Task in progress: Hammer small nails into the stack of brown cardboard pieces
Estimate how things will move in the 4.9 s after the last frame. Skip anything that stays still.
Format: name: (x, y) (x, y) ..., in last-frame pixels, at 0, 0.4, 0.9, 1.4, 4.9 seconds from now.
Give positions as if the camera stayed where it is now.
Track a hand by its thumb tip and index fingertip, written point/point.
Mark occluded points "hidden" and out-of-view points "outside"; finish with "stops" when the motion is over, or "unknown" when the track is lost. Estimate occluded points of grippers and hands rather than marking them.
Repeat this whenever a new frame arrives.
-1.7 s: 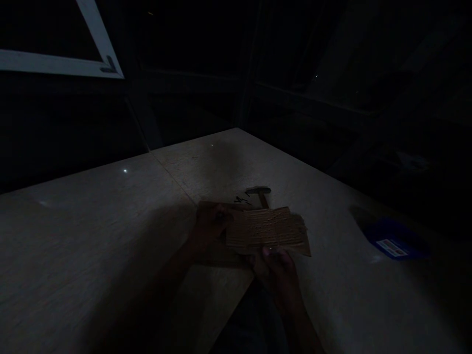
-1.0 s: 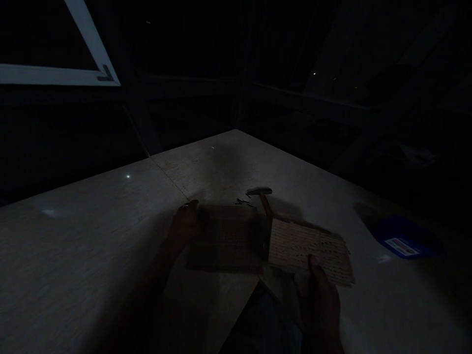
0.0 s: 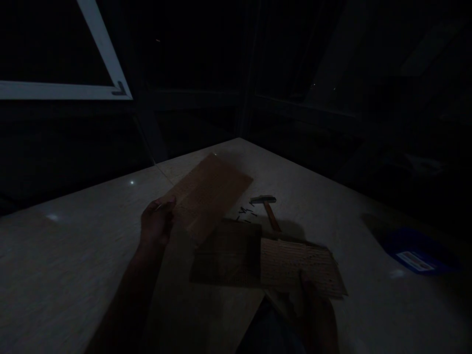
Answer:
creased brown cardboard sheet: (206, 196) (194, 191) (230, 222) (231, 247) outside
ribbed torn cardboard piece: (301, 267) (269, 261) hidden hidden hidden
left hand: (178, 201)/(173, 200) (201, 211)/(200, 205) (245, 233)/(238, 230) (250, 261)/(246, 255) (388, 298)/(375, 265)
right hand: (286, 290)/(295, 275) (276, 264)/(266, 265) unknown

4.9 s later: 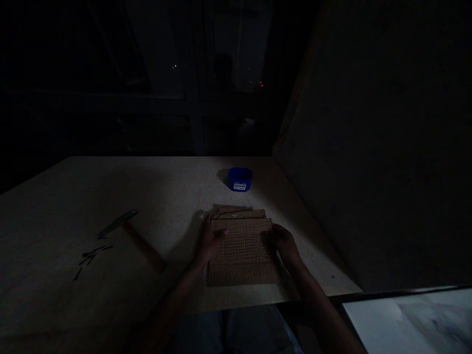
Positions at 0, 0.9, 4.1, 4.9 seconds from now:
wooden-handled hammer: (138, 239) (138, 239) (259, 236) (286, 250)
left hand: (227, 229)/(218, 212) (235, 237)/(233, 221) (86, 276)/(88, 273) (210, 240)/(212, 240)
right hand: (265, 231)/(263, 228) (252, 235)/(248, 222) (255, 250)/(254, 253) (276, 246)/(275, 254)

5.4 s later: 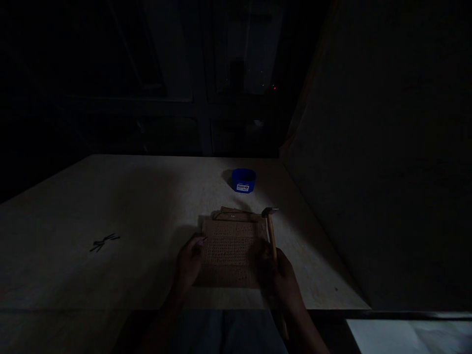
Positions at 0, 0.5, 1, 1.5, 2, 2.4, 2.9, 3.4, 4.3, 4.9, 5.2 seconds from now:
wooden-handled hammer: (273, 253) (274, 233) (275, 242) (277, 244) (276, 246) (276, 244) (275, 245) (275, 245) (274, 244) (288, 247) (281, 243)
small dark nail: (204, 238) hidden hidden hidden (256, 223) stops
left hand: (202, 239)/(206, 239) (237, 223)/(242, 221) (247, 221)/(251, 222) (246, 221)/(252, 219) (251, 219)/(255, 219) (253, 224)/(258, 222) (252, 225)/(256, 216) stops
right hand: (265, 253)/(263, 250) (265, 232)/(264, 237) (266, 233)/(260, 234) (267, 233)/(261, 235) (267, 234)/(265, 240) (268, 234)/(267, 241) (266, 237)/(267, 243) (265, 238)/(267, 242) (265, 238)/(266, 243) (280, 253)/(276, 245) (280, 251)/(277, 246)

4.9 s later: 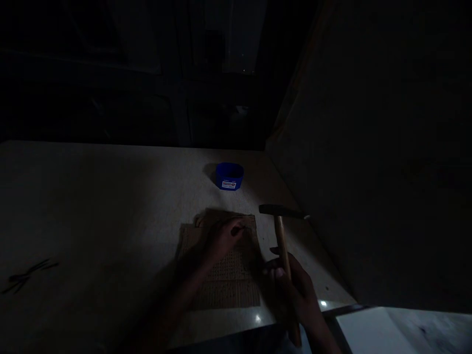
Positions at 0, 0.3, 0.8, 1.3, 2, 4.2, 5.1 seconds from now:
wooden-handled hammer: (285, 258) (277, 252) (276, 253) (272, 257) (267, 256) (277, 239) (275, 242)
left hand: (240, 230)/(244, 221) (242, 230)/(245, 219) (240, 230)/(244, 218) (241, 232)/(244, 219) (240, 232)/(243, 219) (9, 293)/(27, 284) unknown
right hand: (277, 268)/(270, 254) (279, 265)/(271, 255) (272, 263)/(264, 251) (268, 265)/(261, 256) (264, 266)/(257, 260) (272, 235)/(271, 230) (271, 232)/(268, 228)

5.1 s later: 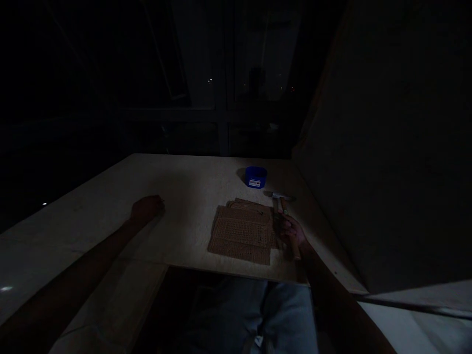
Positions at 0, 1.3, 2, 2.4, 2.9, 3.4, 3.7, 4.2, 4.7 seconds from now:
wooden-handled hammer: (287, 224) (287, 221) (286, 222) (286, 222) (284, 220) (274, 231) (276, 234) (274, 231) hidden
right hand: (283, 216)/(282, 213) (281, 215)/(279, 212) (281, 216)/(278, 212) (280, 216)/(278, 213) (282, 222)/(277, 225) (270, 233)/(266, 230) stops

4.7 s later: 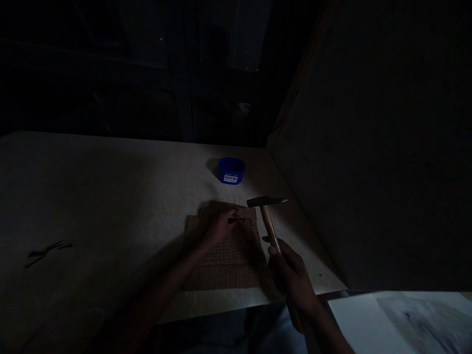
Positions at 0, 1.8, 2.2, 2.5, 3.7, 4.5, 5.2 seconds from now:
wooden-handled hammer: hidden (280, 251) (279, 246) (279, 246) (276, 246) (264, 244) (260, 248)
small dark nail: hidden hidden (182, 210) (220, 215) (240, 219) (237, 219) hidden

